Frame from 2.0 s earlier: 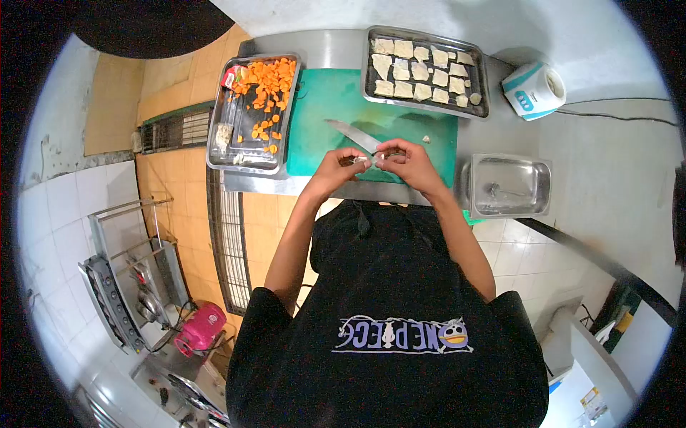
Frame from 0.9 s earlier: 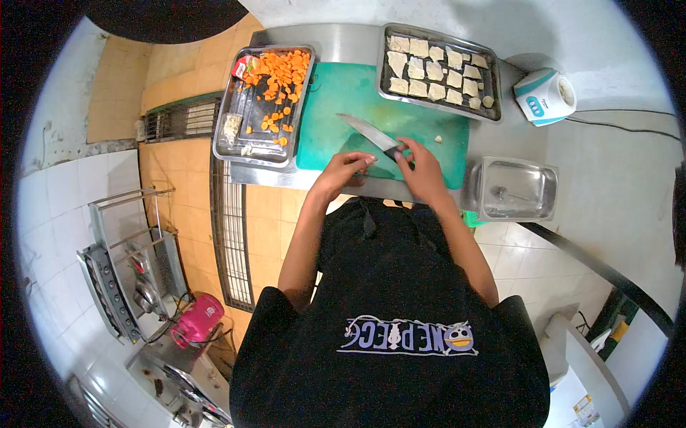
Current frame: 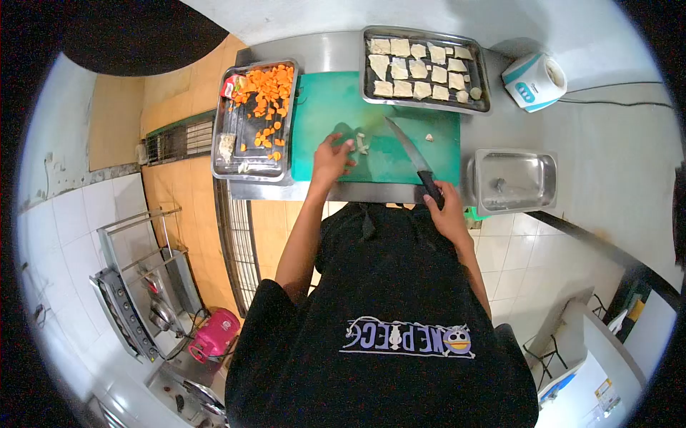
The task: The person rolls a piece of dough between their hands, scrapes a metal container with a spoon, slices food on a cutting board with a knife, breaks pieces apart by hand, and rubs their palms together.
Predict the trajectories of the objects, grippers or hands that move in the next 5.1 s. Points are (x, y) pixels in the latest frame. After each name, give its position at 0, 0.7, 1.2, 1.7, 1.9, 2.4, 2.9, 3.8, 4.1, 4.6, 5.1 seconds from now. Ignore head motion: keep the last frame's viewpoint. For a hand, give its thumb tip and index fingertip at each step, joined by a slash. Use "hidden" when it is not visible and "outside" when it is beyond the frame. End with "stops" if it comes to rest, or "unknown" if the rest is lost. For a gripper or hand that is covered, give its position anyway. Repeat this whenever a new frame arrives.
black-handled kitchen knife: (416, 160) (408, 161) (402, 147) (397, 135) (396, 132) (400, 132) (402, 142) stops
garlic clove: (362, 146) (362, 146) (355, 139) (354, 128) stops
left hand: (351, 139)/(347, 140) (363, 168)/(361, 145) (361, 170)/(358, 152) (360, 162)/(357, 141) (363, 155)/(358, 133) (366, 153)/(358, 130) (363, 144)/(351, 118) unknown
right hand: (427, 197)/(435, 183) (426, 185)/(437, 176) (422, 169)/(432, 156) (416, 155)/(425, 143) (415, 153)/(425, 141) (419, 155)/(429, 144) (421, 164)/(431, 153) stops

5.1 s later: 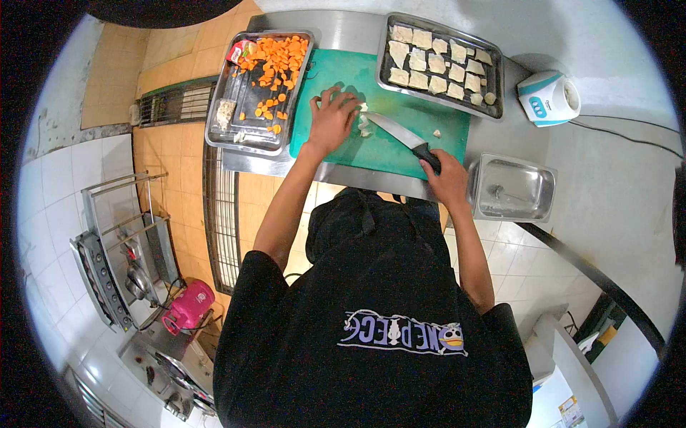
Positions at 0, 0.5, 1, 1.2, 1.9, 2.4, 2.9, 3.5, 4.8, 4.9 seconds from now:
left hand: (357, 116)/(361, 99) (362, 109)/(360, 102) (362, 111)/(367, 98) (362, 109)/(367, 97) (363, 102)/(367, 93) (364, 99)/(366, 92) (356, 104)/(358, 96) (364, 155)/(366, 140) (372, 151)/(368, 127) (373, 151)/(368, 128)

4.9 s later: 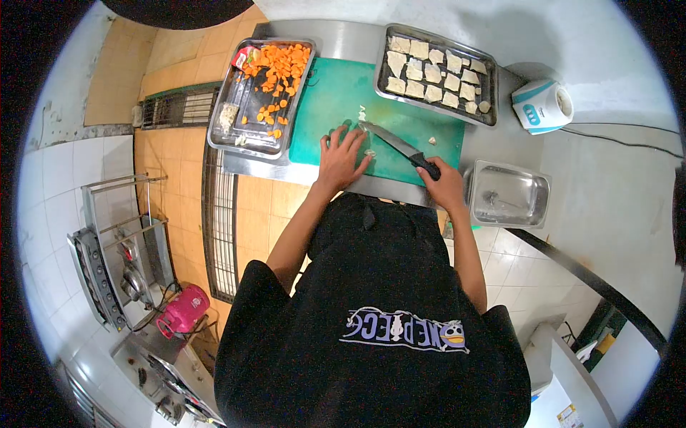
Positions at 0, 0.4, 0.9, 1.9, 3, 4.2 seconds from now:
black-handled kitchen knife: (405, 148) (421, 158) (418, 155) hidden (420, 155) (420, 155)
garlic clove: (432, 140) (432, 140) (432, 140) (383, 130) (362, 114) (361, 115)
left hand: (369, 157)/(365, 134) (366, 154)/(368, 140) (392, 150)/(391, 145) (364, 129)/(366, 128) (359, 119)/(358, 114) (356, 121)/(354, 114)
right hand: (418, 170)/(429, 163) (432, 184)/(442, 176) (437, 152)/(441, 143) (385, 132)/(383, 126) (364, 116)/(363, 113) (369, 125)/(366, 117)

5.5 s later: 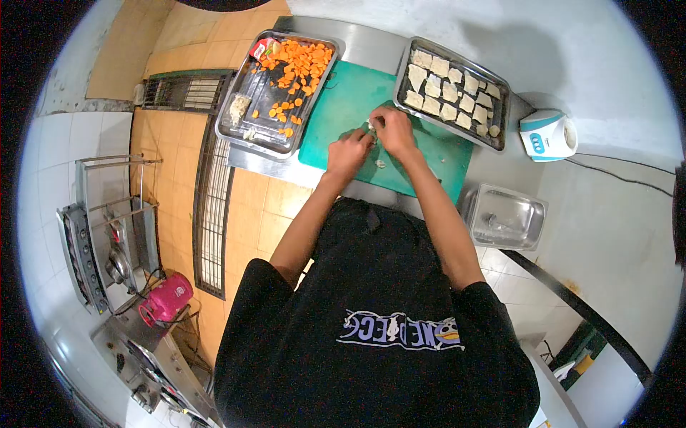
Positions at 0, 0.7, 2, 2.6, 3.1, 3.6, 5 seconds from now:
left hand: (371, 146)/(368, 140) (368, 139)/(365, 135) (369, 119)/(367, 115) (364, 119)/(365, 108) (355, 128)/(352, 117) (351, 131)/(347, 120) (370, 127)/(371, 124)
right hand: (373, 121)/(372, 118) (376, 128)/(374, 122) (377, 137)/(375, 125) (371, 129)/(372, 123) (371, 130)/(371, 122) (370, 134)/(370, 125) (379, 125)/(379, 122)

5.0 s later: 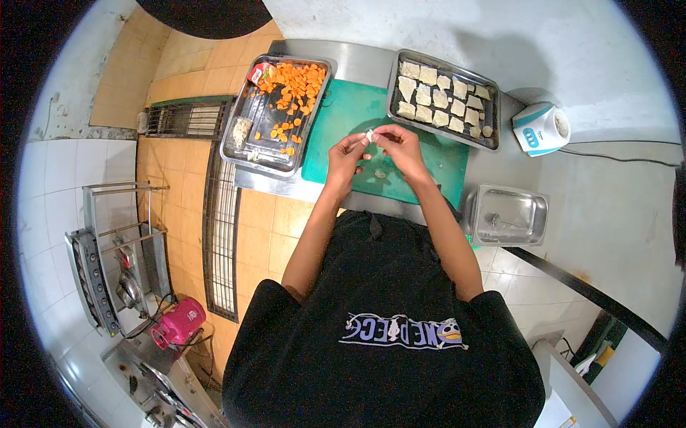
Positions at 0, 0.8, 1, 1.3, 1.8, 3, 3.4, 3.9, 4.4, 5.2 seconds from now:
garlic clove: (370, 136) (359, 147) (357, 148) (357, 153) (358, 151) hidden hidden hidden hidden hidden
garlic clove: (381, 173) (381, 173) (381, 173) (381, 173) (379, 174) (374, 164) (368, 159) (375, 160) (378, 162) (375, 152)
left hand: (366, 139)/(367, 137) (361, 146)/(360, 145) (360, 150)/(356, 149) (358, 156)/(356, 150) (353, 155)/(351, 145) (370, 163)/(371, 163) (362, 155)/(363, 154) (360, 157)/(353, 148) (362, 151)/(357, 144) (367, 158)/(368, 151)
right hand: (375, 137)/(374, 133) (379, 155)/(379, 148) (384, 159)/(383, 153) (384, 168)/(383, 160) (382, 179)/(383, 171) (376, 170)/(378, 163) (372, 164)/(371, 159) (377, 162)/(377, 163) (378, 164)/(380, 163) (379, 156)/(377, 154)

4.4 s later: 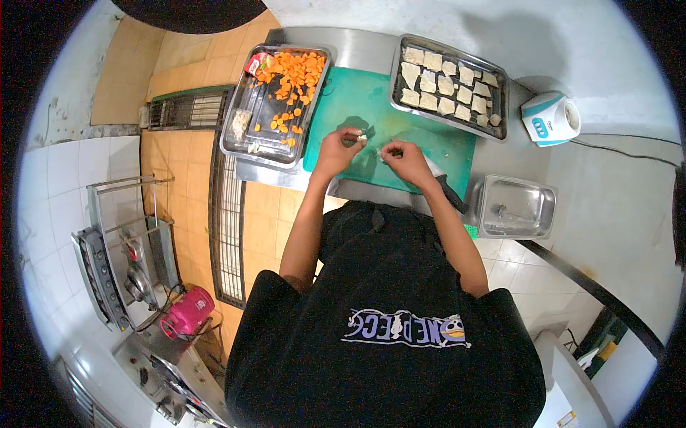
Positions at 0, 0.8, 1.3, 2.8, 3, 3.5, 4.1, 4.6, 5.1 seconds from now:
garlic clove: (381, 152) (377, 142) (371, 150) (374, 143) (372, 142) (367, 141) (377, 143) stops
left hand: (364, 141)/(359, 133) (369, 149)/(370, 141) (373, 155)/(368, 138) (372, 148)/(371, 145) (371, 146)/(370, 144) (367, 143)/(368, 141) (375, 146)/(377, 142) (379, 149)/(376, 141) (374, 144)/(376, 140)
right hand: (381, 154)/(383, 153) (381, 146)/(380, 144) stops

